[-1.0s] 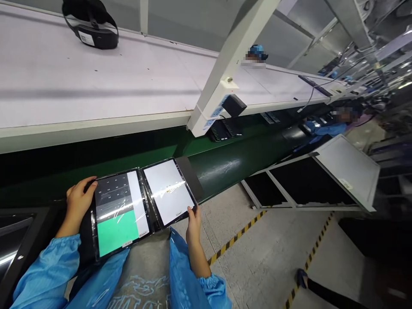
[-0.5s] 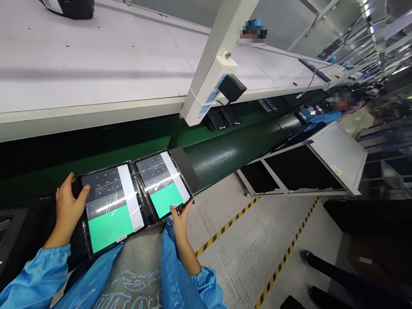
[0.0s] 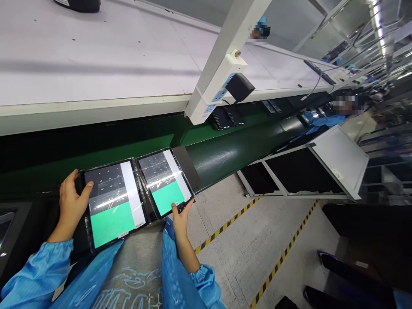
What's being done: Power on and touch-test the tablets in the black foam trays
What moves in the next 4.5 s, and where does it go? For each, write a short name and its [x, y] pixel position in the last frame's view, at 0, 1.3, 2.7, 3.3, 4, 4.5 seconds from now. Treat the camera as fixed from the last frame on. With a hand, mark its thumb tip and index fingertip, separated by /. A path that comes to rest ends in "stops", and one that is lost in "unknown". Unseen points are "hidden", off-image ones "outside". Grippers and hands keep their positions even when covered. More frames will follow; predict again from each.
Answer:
left hand: [92, 182]/[74, 169] [109, 228]/[91, 206] [119, 171]/[118, 163] [80, 162]/[81, 158] [88, 220]/[73, 205] [103, 230]/[83, 211]

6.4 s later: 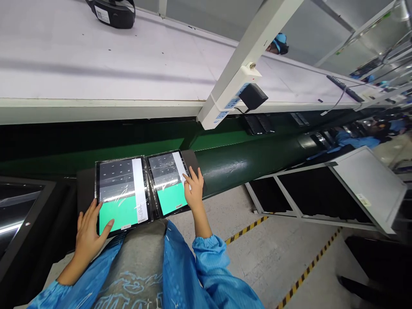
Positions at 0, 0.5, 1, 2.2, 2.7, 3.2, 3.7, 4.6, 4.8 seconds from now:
left hand: [111, 219]/[102, 201] [111, 217]/[103, 201] [92, 190]/[85, 179] unknown
right hand: [186, 181]/[179, 174] [187, 188]/[176, 179] [207, 182]/[202, 174] [196, 197]/[200, 193] [183, 184]/[179, 177] [202, 184]/[198, 182] [188, 179]/[193, 170] [187, 191]/[199, 183] [181, 176]/[178, 169]

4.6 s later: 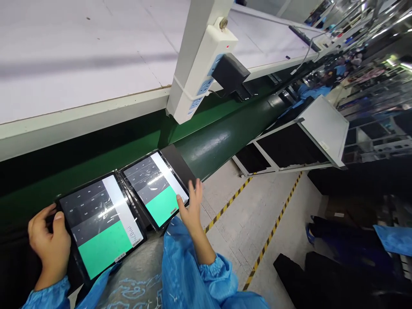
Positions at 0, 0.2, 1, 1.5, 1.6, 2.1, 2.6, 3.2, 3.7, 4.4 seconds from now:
left hand: [63, 214]/[56, 204] [61, 215]/[54, 205] [59, 214]/[55, 204] [60, 214]/[55, 205] [61, 214]/[56, 205] [59, 215]/[54, 207] [74, 236]/[54, 226] [93, 266]/[68, 255] [94, 266]/[75, 255] [94, 265]/[73, 255]
right hand: [176, 196]/[187, 182] [165, 182]/[160, 175] [170, 209]/[163, 204] [168, 224]/[161, 217] [166, 226]/[159, 219] [161, 239]/[154, 233] [142, 254]/[133, 247] [132, 266]/[124, 263] [135, 263]/[127, 261] [138, 261]/[130, 257]

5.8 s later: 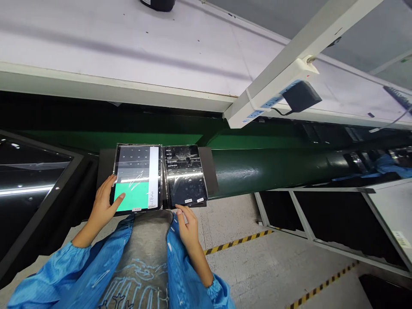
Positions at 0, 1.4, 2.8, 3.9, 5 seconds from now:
left hand: [123, 193]/[116, 176] [122, 196]/[116, 178] [144, 177]/[128, 158] [122, 203]/[115, 183] [123, 182]/[113, 167]
right hand: [179, 210]/[173, 206] [185, 208]/[180, 205] [189, 210]/[183, 207] [184, 206]/[179, 203] [210, 184]/[206, 180]

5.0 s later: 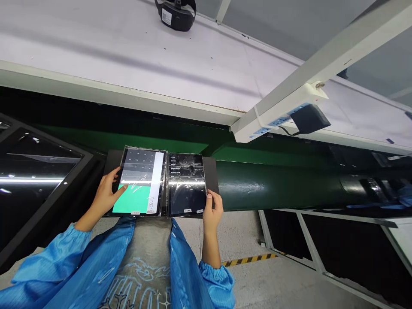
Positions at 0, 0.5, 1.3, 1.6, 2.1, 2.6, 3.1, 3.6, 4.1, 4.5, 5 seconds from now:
left hand: [125, 184]/[118, 168] [125, 205]/[118, 186] [124, 204]/[116, 187] [139, 189]/[123, 170] [147, 182]/[126, 164] [148, 181]/[128, 162] [148, 180]/[129, 161] [127, 187]/[119, 171] [124, 203]/[117, 185] [124, 203]/[118, 186] [130, 204]/[121, 187]
right hand: [211, 196]/[207, 191] [218, 193]/[219, 190] [218, 194]/[216, 191] stops

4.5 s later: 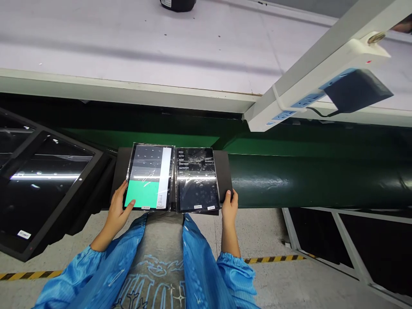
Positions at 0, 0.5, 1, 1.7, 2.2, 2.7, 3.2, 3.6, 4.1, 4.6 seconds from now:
left hand: [134, 199]/[128, 182] [139, 200]/[131, 183] [136, 197]/[129, 181] [157, 175]/[138, 157] [151, 172]/[136, 157] [136, 192]/[129, 173] [140, 199]/[130, 177] [135, 199]/[130, 179] [134, 195]/[129, 177] [132, 188]/[127, 173]

